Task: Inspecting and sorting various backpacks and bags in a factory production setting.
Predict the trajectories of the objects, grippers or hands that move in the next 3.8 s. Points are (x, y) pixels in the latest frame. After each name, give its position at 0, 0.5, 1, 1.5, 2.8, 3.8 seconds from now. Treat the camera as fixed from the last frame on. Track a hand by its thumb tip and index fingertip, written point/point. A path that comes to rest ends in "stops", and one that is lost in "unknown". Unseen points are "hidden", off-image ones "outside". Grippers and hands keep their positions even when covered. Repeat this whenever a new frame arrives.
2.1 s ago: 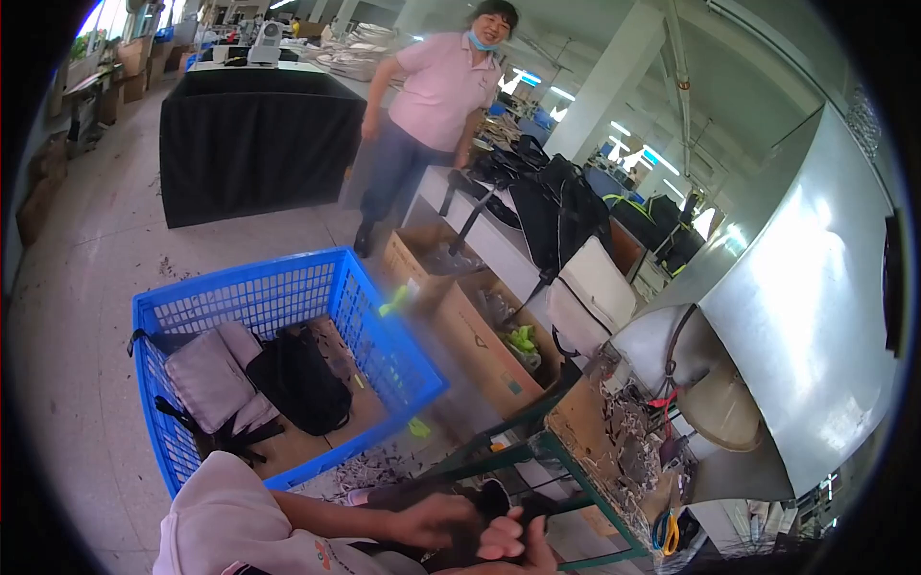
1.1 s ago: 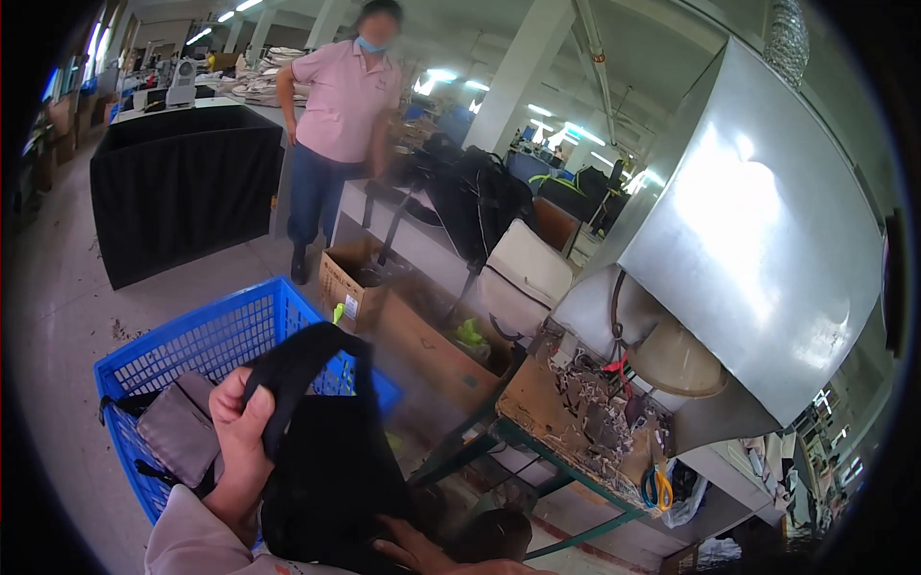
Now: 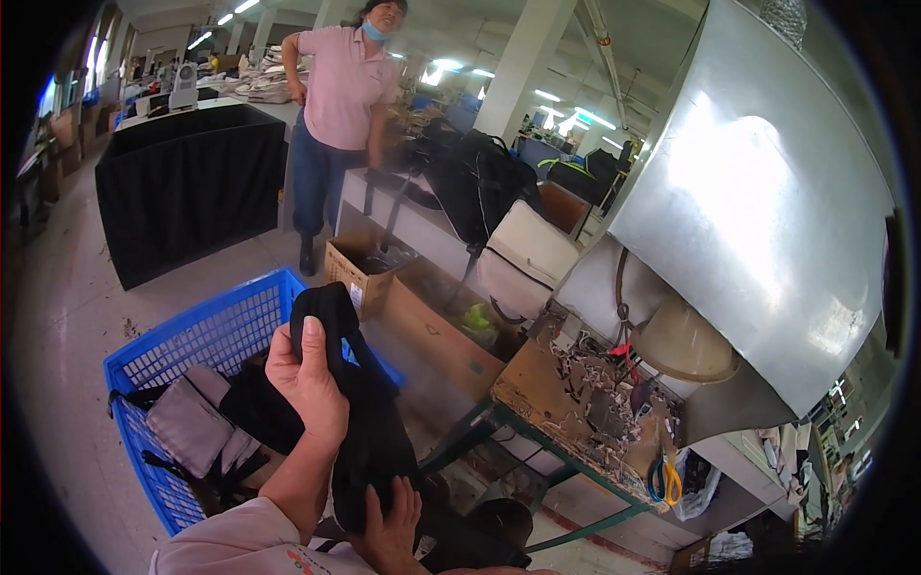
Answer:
left hand: (308, 320)/(317, 335) (277, 289)/(281, 282) (280, 360)/(278, 360) (297, 417)/(301, 405) (306, 468)/(319, 425) (311, 472)/(324, 435)
right hand: (342, 521)/(369, 486) (428, 479)/(439, 464) (425, 463)/(427, 451) (447, 459)/(444, 445) (455, 449)/(449, 435) (450, 439)/(446, 430)

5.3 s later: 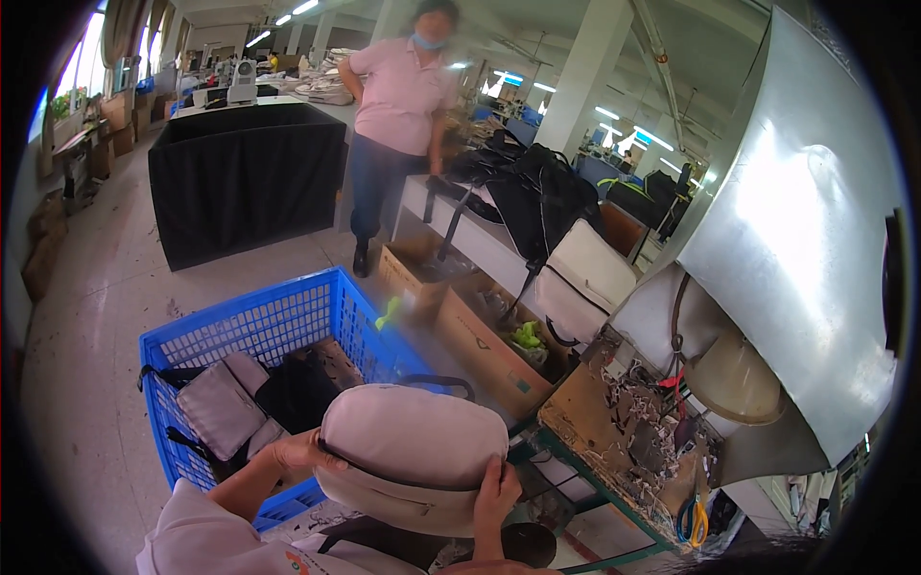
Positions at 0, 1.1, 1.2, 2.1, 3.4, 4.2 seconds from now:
left hand: (346, 472)/(360, 437) (348, 459)/(359, 429) (347, 458)/(358, 428) (345, 452)/(354, 430) stops
right hand: (497, 459)/(492, 467) (485, 467)/(489, 468) (482, 469)/(487, 468) (467, 493)/(478, 485) (462, 504)/(474, 496) (460, 506)/(468, 498)

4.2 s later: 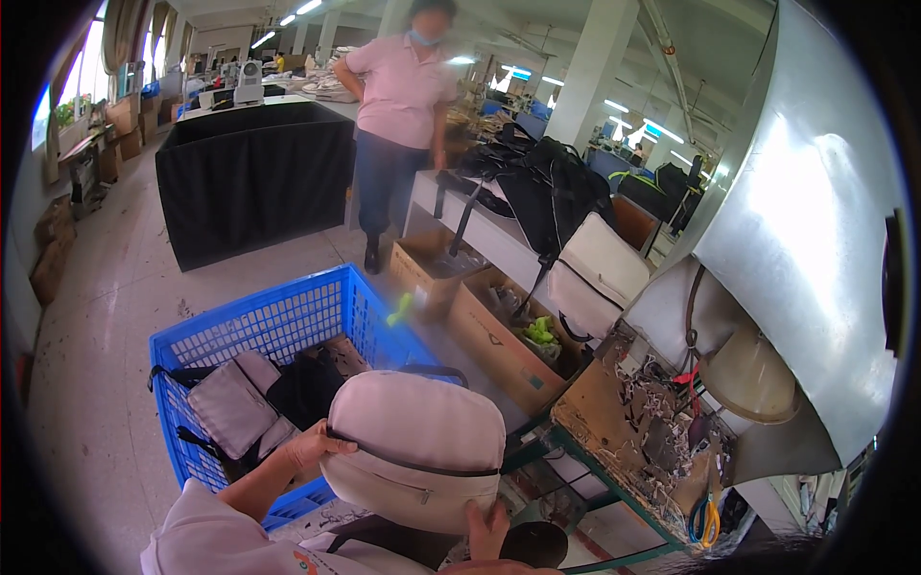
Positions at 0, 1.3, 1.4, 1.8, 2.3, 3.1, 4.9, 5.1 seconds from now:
beige and black backpack: (413, 451) (405, 424) (412, 421) (440, 410) (453, 441) (556, 456) (479, 424) (482, 436)
left hand: (355, 449)/(363, 432) (374, 394)/(376, 361) (398, 383)/(393, 352) (446, 402)/(432, 374) (413, 359)/(413, 335) (584, 347)/(577, 339) (423, 347)/(421, 348) (458, 373)/(459, 367)
right hand: (471, 505)/(480, 497) (474, 452)/(497, 439) (463, 467)/(496, 445) (441, 493)/(473, 461) (498, 510)/(501, 492) (583, 525)/(585, 513) (493, 534)/(493, 526) (589, 538)/(607, 516)

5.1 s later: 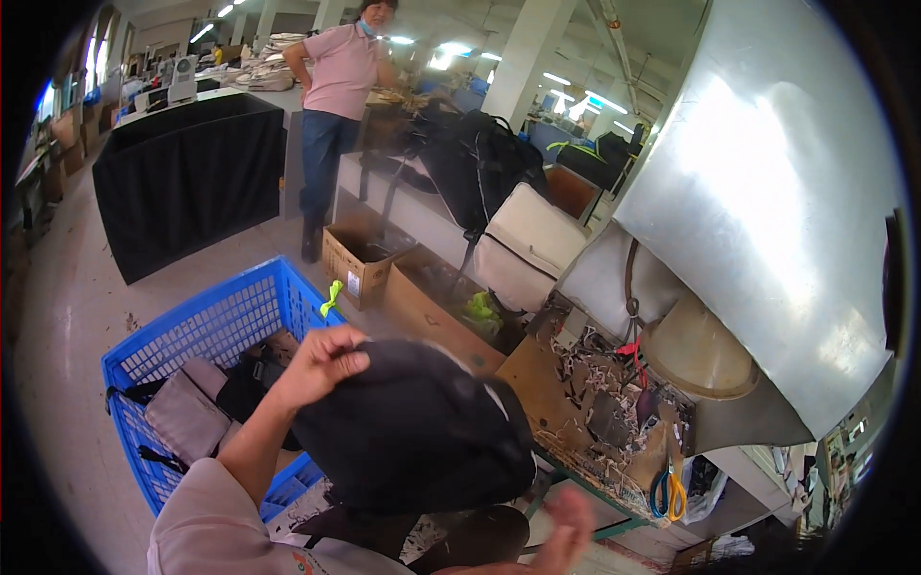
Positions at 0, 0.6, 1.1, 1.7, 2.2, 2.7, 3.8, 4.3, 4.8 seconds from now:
beige and black backpack: (410, 427) (446, 464) (469, 439) (532, 380) (544, 376) (545, 380) (332, 391) (353, 441) (468, 467)
left hand: (379, 363)/(381, 357) (449, 424)/(459, 402) (368, 400)/(378, 387) (475, 292)/(476, 282) (501, 284)/(502, 277) (514, 293)/(516, 285) (221, 330)/(225, 322) (383, 509)/(371, 499) (372, 387)/(375, 363)
right hand: (540, 526)/(559, 501) (516, 485)/(523, 467) (544, 483)/(548, 488) (586, 454)/(582, 454) (592, 453)/(590, 450) (585, 472)/(584, 467) (430, 441)/(431, 439) (377, 491)/(407, 443) (537, 520)/(552, 494)

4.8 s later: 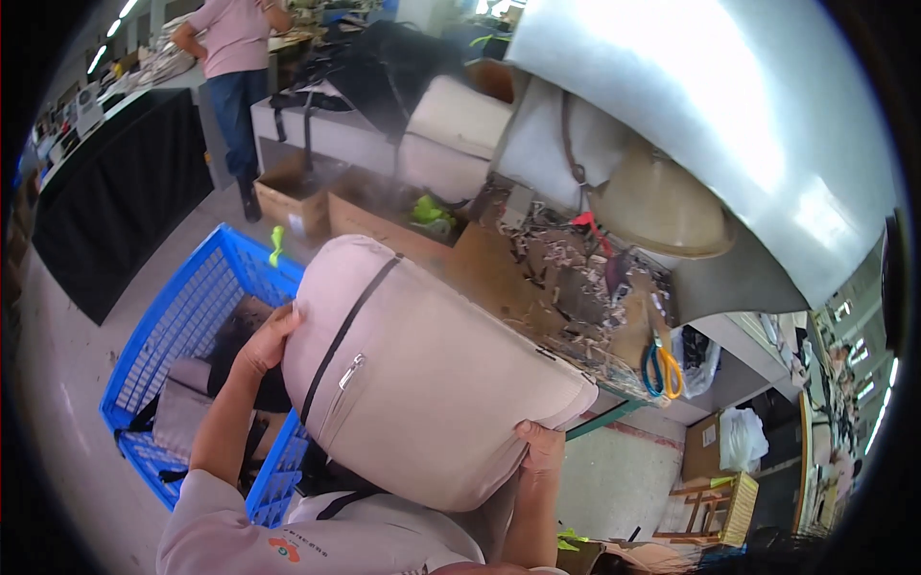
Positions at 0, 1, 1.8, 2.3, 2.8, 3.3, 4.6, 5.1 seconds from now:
beige and black backpack: (429, 381) (575, 379) (568, 376) (570, 379) (604, 365) (566, 375) (397, 326) (526, 324)
left hand: (310, 327)/(310, 301) (459, 274)/(459, 263) (472, 291)/(473, 282) (486, 306)/(501, 286) (487, 305)/(499, 285) (485, 313)/(488, 301) (251, 306)/(259, 276) (381, 325)/(376, 295)
right hand: (517, 422)/(528, 389) (598, 434)/(594, 416) (601, 445)/(599, 425) (604, 453)/(607, 433) unknown

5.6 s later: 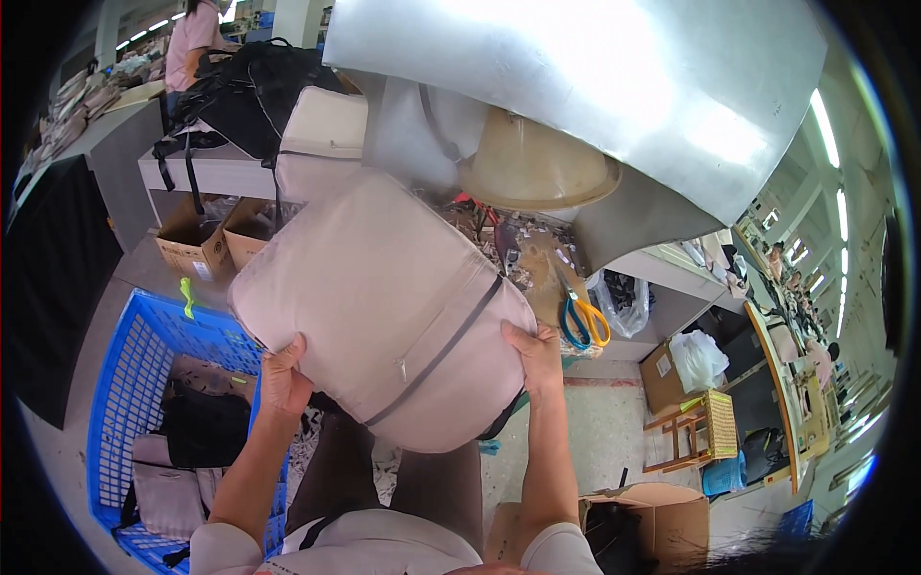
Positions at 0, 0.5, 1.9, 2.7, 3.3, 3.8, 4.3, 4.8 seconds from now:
beige and black backpack: (383, 309) (392, 312) (145, 439) (177, 443) (228, 447) (228, 447) hidden hidden
beige and black backpack: (616, 538) (616, 538) (615, 555) (618, 554) (569, 462) (396, 392) (398, 357) (406, 353)
left hand: (300, 337)/(293, 314) (320, 347)/(312, 320) (163, 469)/(165, 458) (344, 451)/(350, 442) (468, 467)/(487, 444) (356, 279)/(360, 276) (397, 221)/(391, 210) (413, 227)/(408, 211)
right hand: (503, 330)/(505, 315) (521, 347)/(522, 333) (594, 559)/(606, 562) (624, 564)/(624, 563) (581, 474)/(588, 448) (486, 413)/(484, 398) (461, 379)/(457, 374) (459, 389)/(453, 385)

